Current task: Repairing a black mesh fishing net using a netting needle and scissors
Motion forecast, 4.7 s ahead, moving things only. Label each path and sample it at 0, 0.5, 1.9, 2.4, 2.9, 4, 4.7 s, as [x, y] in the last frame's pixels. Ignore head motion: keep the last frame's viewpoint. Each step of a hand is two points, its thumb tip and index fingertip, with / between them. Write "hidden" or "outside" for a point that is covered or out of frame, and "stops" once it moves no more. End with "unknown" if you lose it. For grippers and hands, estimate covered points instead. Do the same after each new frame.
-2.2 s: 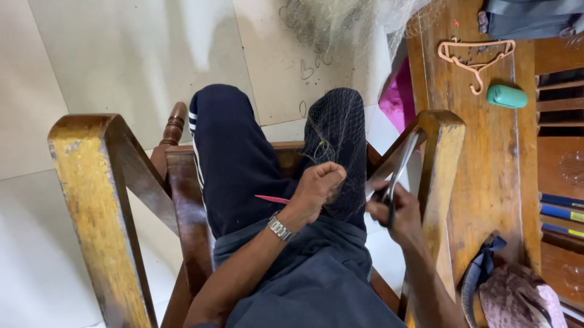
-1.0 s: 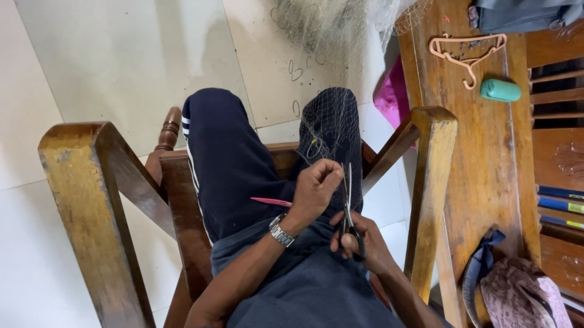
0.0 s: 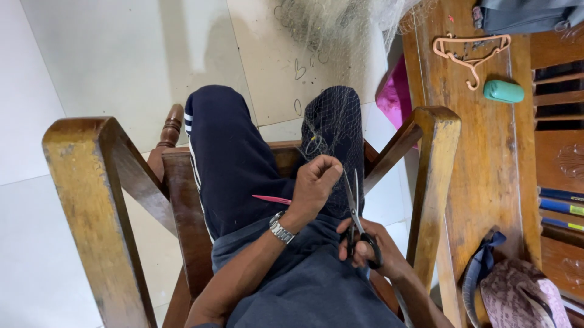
black-handled scissors: [355, 219] [353, 216] [354, 219] [350, 223] [348, 218] [346, 205] [360, 207]
right hand: [358, 244]/[336, 232] [350, 240]/[337, 227] [349, 248]/[336, 227] [347, 255]/[334, 234] [337, 246]/[334, 230] [326, 235]/[334, 214] [349, 238]/[358, 214]

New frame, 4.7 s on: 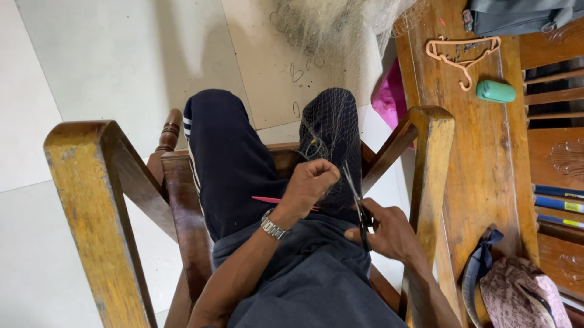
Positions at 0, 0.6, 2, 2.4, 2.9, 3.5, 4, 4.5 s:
mesh fishing net: [329, 134] [333, 134] [341, 134] stops
right hand: [349, 237]/[357, 213] [348, 237]/[356, 208] [336, 233]/[343, 220] [338, 235]/[348, 216] [344, 234]/[357, 215] [349, 233]/[356, 216] [349, 229]/[361, 210] [362, 235]/[359, 219]

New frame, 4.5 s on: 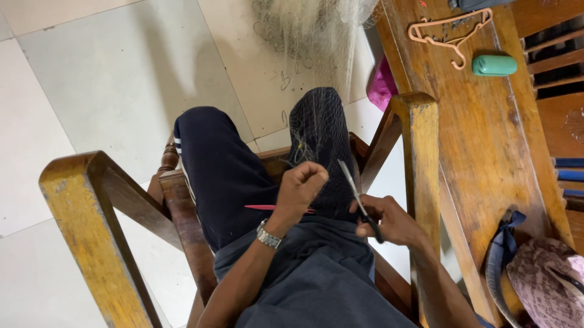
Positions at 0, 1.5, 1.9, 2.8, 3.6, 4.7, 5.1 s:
black-handled scissors: [359, 200] [361, 160] [366, 157] [367, 158] [372, 153] [349, 196] [351, 197]
mesh fishing net: [318, 133] [311, 145] [314, 144] [312, 144] [314, 144] [324, 140] [324, 138]
left hand: [324, 174]/[327, 176] [318, 188]/[316, 187] [323, 192]/[317, 186] [326, 190]/[314, 156] [329, 176]/[319, 156] stops
right hand: [352, 233]/[351, 217] [330, 180]/[343, 163] [333, 175]/[348, 159] [335, 174]/[349, 158] [338, 172]/[354, 155] [350, 231]/[354, 211] [353, 231]/[361, 214]

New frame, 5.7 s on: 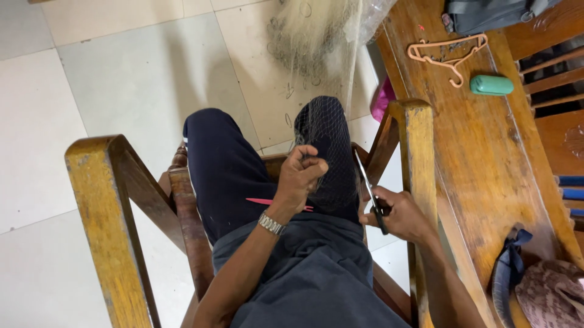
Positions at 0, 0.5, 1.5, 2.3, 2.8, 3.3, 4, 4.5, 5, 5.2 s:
black-handled scissors: [370, 192] [344, 201] [345, 192] [379, 174] [359, 184] [350, 191] [350, 184] [343, 187] [359, 191] [346, 197]
left hand: [326, 167]/[316, 153] [327, 167]/[318, 155] [324, 170]/[314, 157] [312, 169]/[306, 151] [303, 176]/[293, 147] [308, 172]/[297, 145] [308, 178]/[300, 148] [306, 174]/[296, 142] stops
right hand: [360, 223]/[364, 204] [334, 231]/[339, 208] [335, 219]/[342, 204] [359, 200]/[364, 184] [345, 210]/[352, 192] [341, 220]/[347, 200] [328, 211]/[329, 172] [324, 213]/[326, 177] [341, 218]/[347, 191] [336, 227]/[342, 206]

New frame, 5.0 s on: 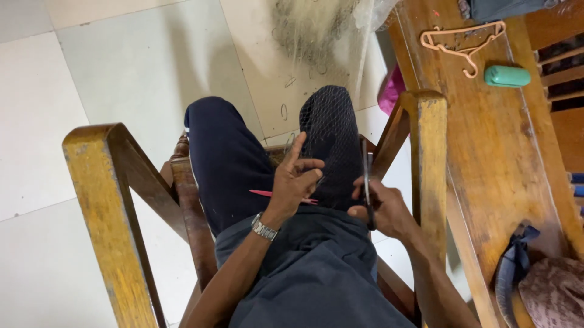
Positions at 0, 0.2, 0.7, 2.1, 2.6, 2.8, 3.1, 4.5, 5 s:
black-handled scissors: [367, 187] [353, 192] [347, 191] [360, 189] [350, 194] [350, 193] [351, 191] [441, 147] [439, 145]
pink netting needle: [267, 193] [267, 193] [267, 193] [267, 193] [267, 193] [267, 193] [267, 193] [267, 193] [274, 204]
left hand: [317, 173]/[302, 134] [316, 169]/[300, 133] [326, 169]/[310, 132] [326, 167]/[309, 131] [330, 170]/[319, 132] [330, 173]/[323, 134] [329, 173]/[323, 133] [286, 152]/[286, 137] [281, 154]/[280, 132]
right hand: [347, 214]/[354, 186] [342, 223]/[348, 201] [338, 221]/[351, 199] [345, 219]/[355, 198] [344, 223]/[355, 200] [342, 220]/[355, 196] [344, 216]/[357, 197] [429, 175]/[452, 151] [288, 206]/[283, 201]

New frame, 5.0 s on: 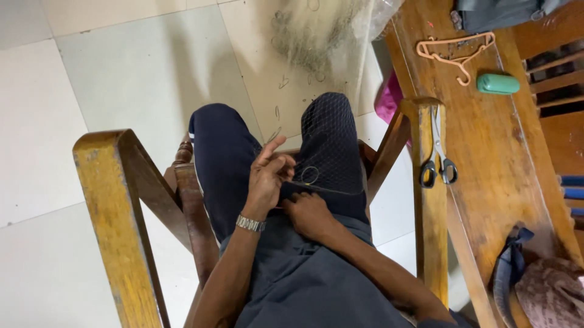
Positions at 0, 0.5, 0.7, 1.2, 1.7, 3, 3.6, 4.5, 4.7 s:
pink netting needle: [278, 208] [328, 182] [313, 186] [328, 189] [348, 192] [337, 179] [330, 138] [355, 176] [360, 171]
left hand: [284, 159]/[283, 137] [285, 161]/[285, 140] [285, 161]/[283, 139] [286, 159]/[285, 141] [300, 150]/[298, 136] [320, 158]/[313, 148] [309, 154]/[315, 147] [307, 153]/[312, 140] [305, 148]/[314, 141]
right hand: [290, 211]/[285, 205] [339, 188]/[335, 185] [324, 190]/[325, 190] [330, 196]/[326, 196] [336, 200]/[330, 200] [337, 186]/[329, 181] [341, 149]/[337, 155] [373, 184]/[369, 190] [378, 180]/[374, 187]

